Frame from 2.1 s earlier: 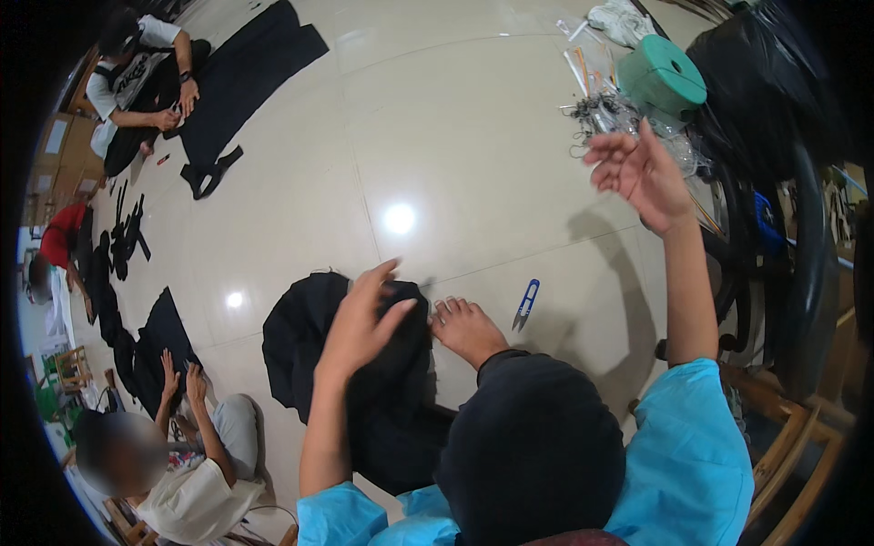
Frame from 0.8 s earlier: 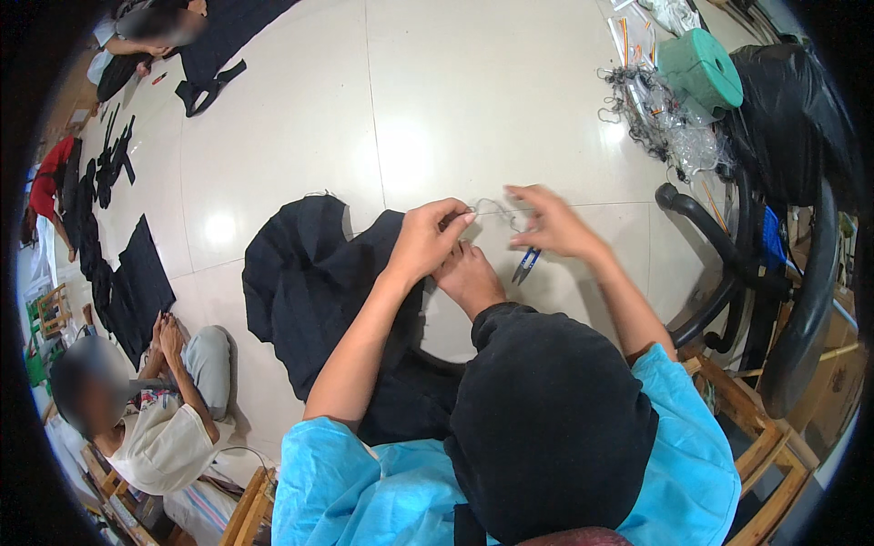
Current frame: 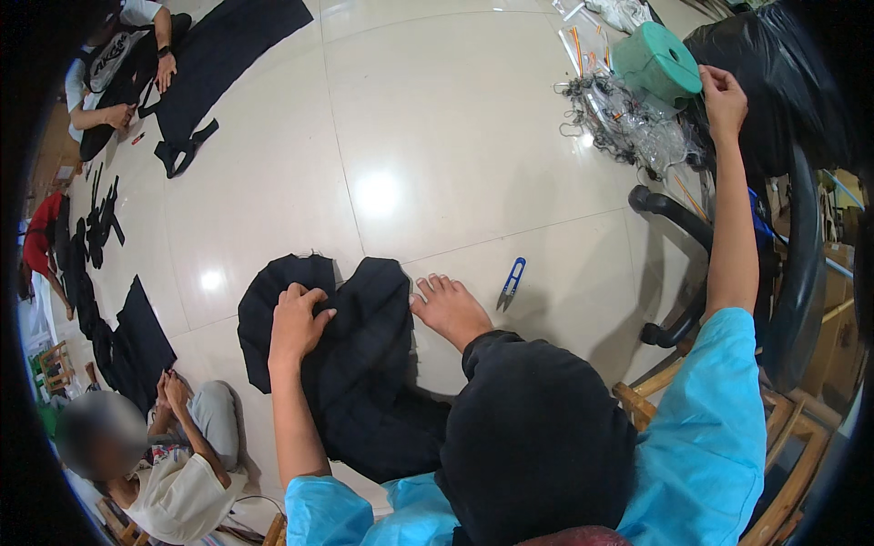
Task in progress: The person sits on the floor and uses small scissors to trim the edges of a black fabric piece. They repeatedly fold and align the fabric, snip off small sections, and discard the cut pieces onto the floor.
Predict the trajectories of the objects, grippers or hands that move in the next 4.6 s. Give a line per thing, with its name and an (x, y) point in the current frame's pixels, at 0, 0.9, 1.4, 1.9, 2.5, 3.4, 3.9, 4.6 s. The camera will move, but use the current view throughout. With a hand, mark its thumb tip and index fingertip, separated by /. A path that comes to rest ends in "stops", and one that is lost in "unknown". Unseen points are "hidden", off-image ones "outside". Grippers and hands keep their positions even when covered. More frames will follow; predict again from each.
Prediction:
black fabric piece: (348, 348) (309, 410) outside hidden (376, 370) (337, 315) (316, 308) (323, 303)
left hand: (338, 310)/(328, 286) (221, 350)/(211, 341) unknown
right hand: (706, 72)/(707, 68) (379, 333)/(375, 313) (509, 255)/(509, 242) unknown

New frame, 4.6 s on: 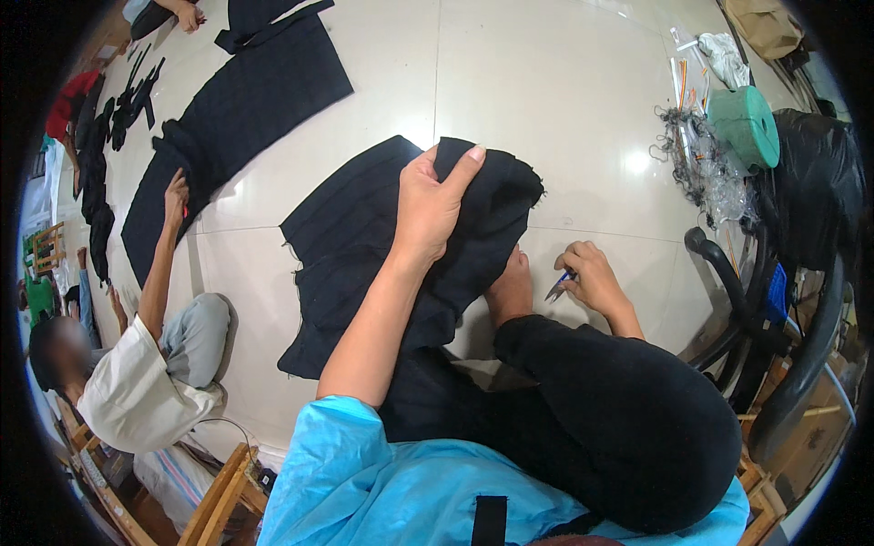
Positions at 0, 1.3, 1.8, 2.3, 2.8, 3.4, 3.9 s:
small blue thread scissors: (561, 283) (528, 209) (529, 210) (530, 208) (532, 211) (562, 185) (561, 190)
left hand: (480, 150)/(486, 157) (496, 158)/(498, 168) (500, 160)/(500, 168) (503, 164)/(503, 171) (507, 174)/(501, 173) (504, 168)/(509, 174) (505, 167)/(502, 170)
right hand: (567, 285)/(563, 267) (542, 172)/(508, 214) (542, 174)/(507, 215) (544, 171)/(511, 211) (539, 173)/(519, 213) (528, 185)/(534, 172) (522, 189)/(525, 192)

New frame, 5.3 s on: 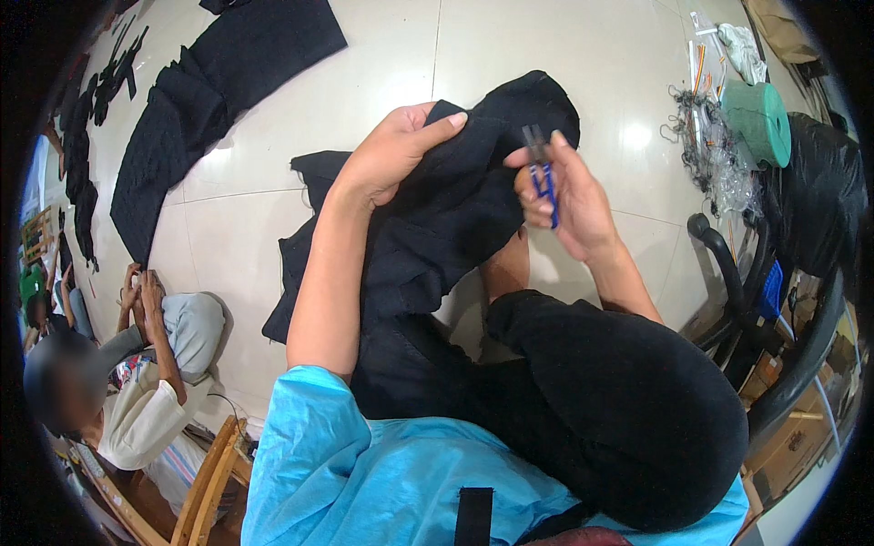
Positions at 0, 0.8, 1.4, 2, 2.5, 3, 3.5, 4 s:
black fabric piece: (417, 225) (427, 232) (432, 234) (421, 245) (402, 229) (402, 227) (433, 244) (435, 246)
small blue thread scissors: (542, 175) (520, 186) (525, 184) (535, 181) (535, 181) (537, 182) (585, 149) (553, 163)
left hand: (464, 122)/(471, 128) (488, 144)/(497, 135) (503, 142)/(508, 132) (522, 147)/(524, 128) (525, 147)/(527, 128) (525, 150)/(530, 134) (508, 132)/(517, 123) (507, 132)/(513, 125)
right hand: (559, 135)/(522, 159) (530, 150)/(498, 181) (536, 150)/(507, 176) (543, 146)/(525, 167) (544, 148)/(526, 167) (547, 146)/(530, 167) (549, 134)/(557, 137) (522, 153)/(528, 165)

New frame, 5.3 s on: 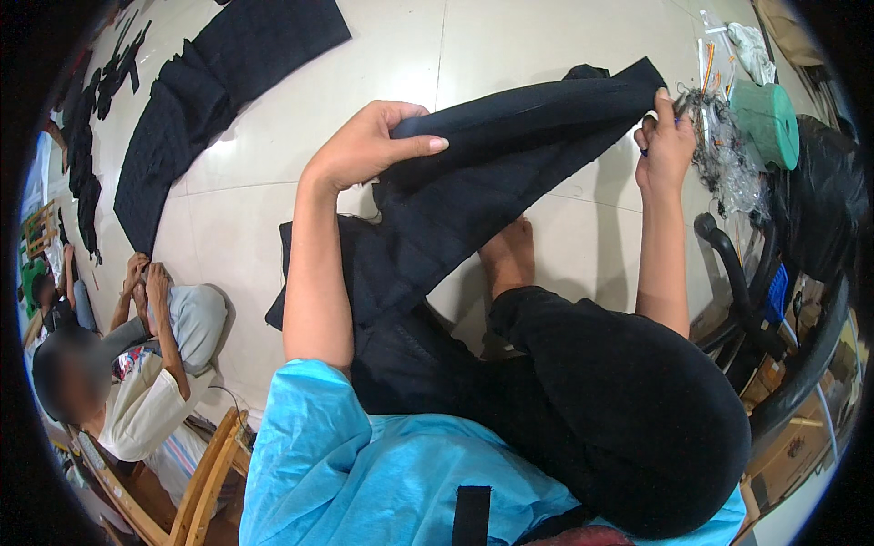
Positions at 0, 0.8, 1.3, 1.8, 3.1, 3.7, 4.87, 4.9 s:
black fabric piece: (444, 198) (455, 219) (456, 217) (453, 217) (446, 240) (449, 242) (427, 210) (427, 210)
small blue thread scissors: (645, 150) (533, 189) (533, 186) (539, 189) (534, 185) (536, 185) (542, 193) (542, 193)
left hand: (444, 149)/(435, 140) (508, 141)/(510, 135) (503, 139)/(505, 140) (494, 132)/(494, 138) (522, 137)/(521, 140) (524, 138)/(524, 138) (526, 153)/(525, 156) (528, 153)/(527, 155)
right hand: (658, 93)/(660, 105) (544, 151)/(513, 181) (545, 151)/(514, 179) (551, 153)/(523, 178) (548, 150)/(520, 172) (549, 151)/(526, 172) (554, 159)/(535, 176) (554, 159)/(535, 176)

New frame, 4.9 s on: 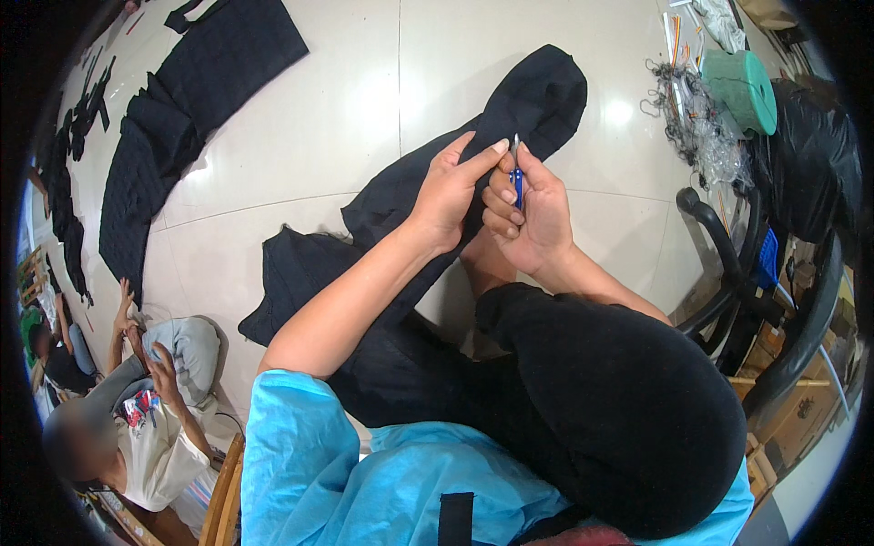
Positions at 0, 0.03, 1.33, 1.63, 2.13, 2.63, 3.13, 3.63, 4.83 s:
black fabric piece: (403, 212) (403, 211) (435, 180) (393, 188) (403, 188) (390, 223) (397, 228) (366, 222) (371, 220)
small blue thread scissors: (518, 182) (518, 181) (547, 140) (590, 157) (594, 160) (601, 166) (614, 179) stops
left hand: (497, 143)/(497, 145) (499, 142)/(499, 144) (435, 101)/(431, 101) (306, 174)/(291, 166) (418, 126)/(409, 86) (505, 153)/(494, 104) (480, 112)/(484, 105) (488, 114)/(489, 124) (505, 127)/(503, 130)
right hand: (526, 146)/(508, 165) (526, 145)/(508, 165) (536, 125)/(520, 137) (583, 157)/(594, 150) (536, 87)/(535, 60) (528, 118)/(528, 95) (498, 124)/(499, 100) (505, 132)/(500, 125) (524, 138)/(520, 142)

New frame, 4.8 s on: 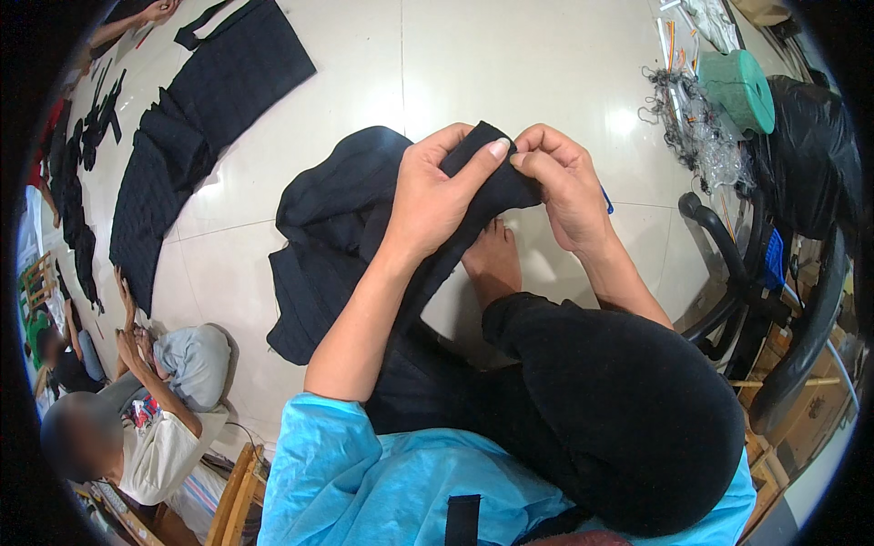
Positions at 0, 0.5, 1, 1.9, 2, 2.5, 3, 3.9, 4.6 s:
loose black thread strand: hidden hidden (532, 154) (553, 133) (564, 127) (559, 135) (554, 142) (567, 138) (577, 137)
left hand: (501, 147)/(499, 150) (498, 145)/(501, 146) (508, 161)/(503, 158) (515, 156)/(508, 166) (515, 158)/(508, 166) (508, 156)/(498, 156) (517, 165)/(504, 166) (510, 158)/(505, 161) (515, 174)/(510, 170)
right hand: (520, 157)/(516, 161) (528, 147)/(523, 153) (537, 143)/(531, 139) (608, 79)/(607, 81) (624, 71)/(623, 72) (562, 110)/(563, 102) (574, 114)/(609, 144) (538, 131)/(554, 114) (579, 116)/(625, 138)

